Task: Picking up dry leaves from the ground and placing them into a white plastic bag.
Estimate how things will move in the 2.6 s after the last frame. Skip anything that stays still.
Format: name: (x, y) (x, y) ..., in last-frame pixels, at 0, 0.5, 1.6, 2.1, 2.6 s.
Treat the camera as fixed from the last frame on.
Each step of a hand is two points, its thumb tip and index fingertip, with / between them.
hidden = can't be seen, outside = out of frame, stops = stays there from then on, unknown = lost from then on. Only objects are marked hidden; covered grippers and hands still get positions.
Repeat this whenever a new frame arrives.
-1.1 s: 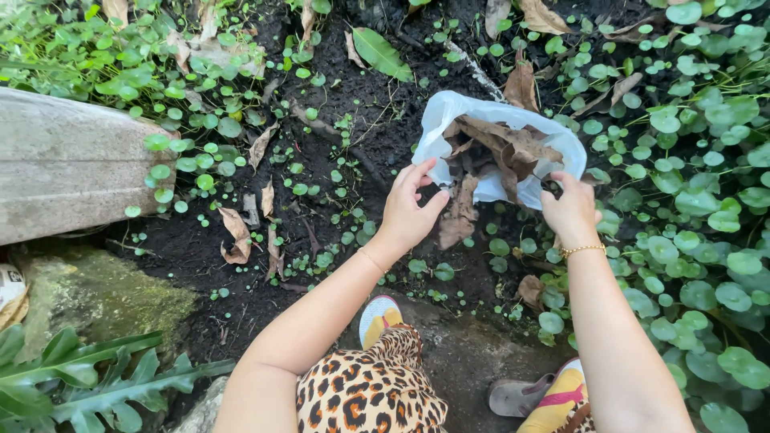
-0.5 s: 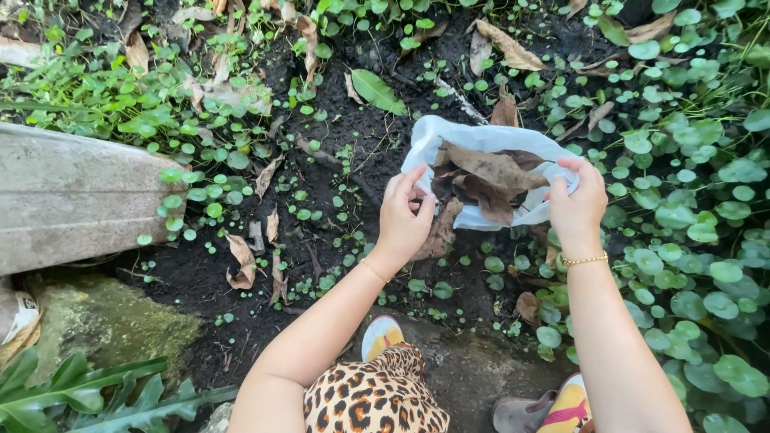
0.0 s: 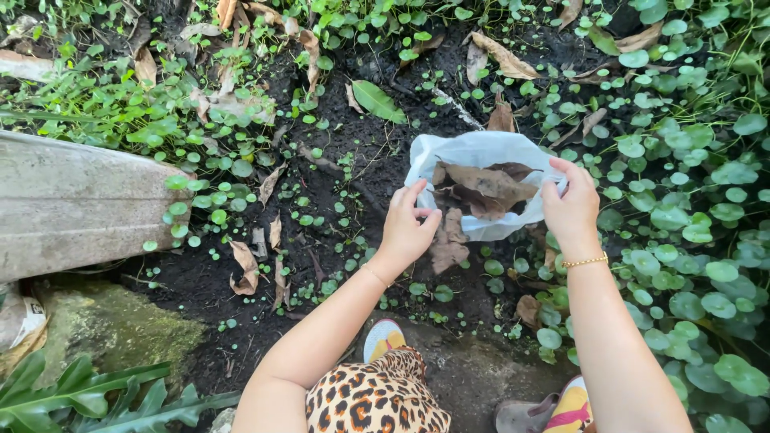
white plastic bag: (485, 184) (492, 186) (500, 182) stops
left hand: (438, 214)/(424, 182) (441, 220)/(439, 190) (559, 223)/(573, 189) (581, 252)/(575, 233) (558, 256)/(551, 238)
right hand: (547, 182)/(552, 162) (538, 191)/(548, 173) (609, 192)/(620, 188) (603, 232)/(606, 224) (563, 235)/(560, 222)

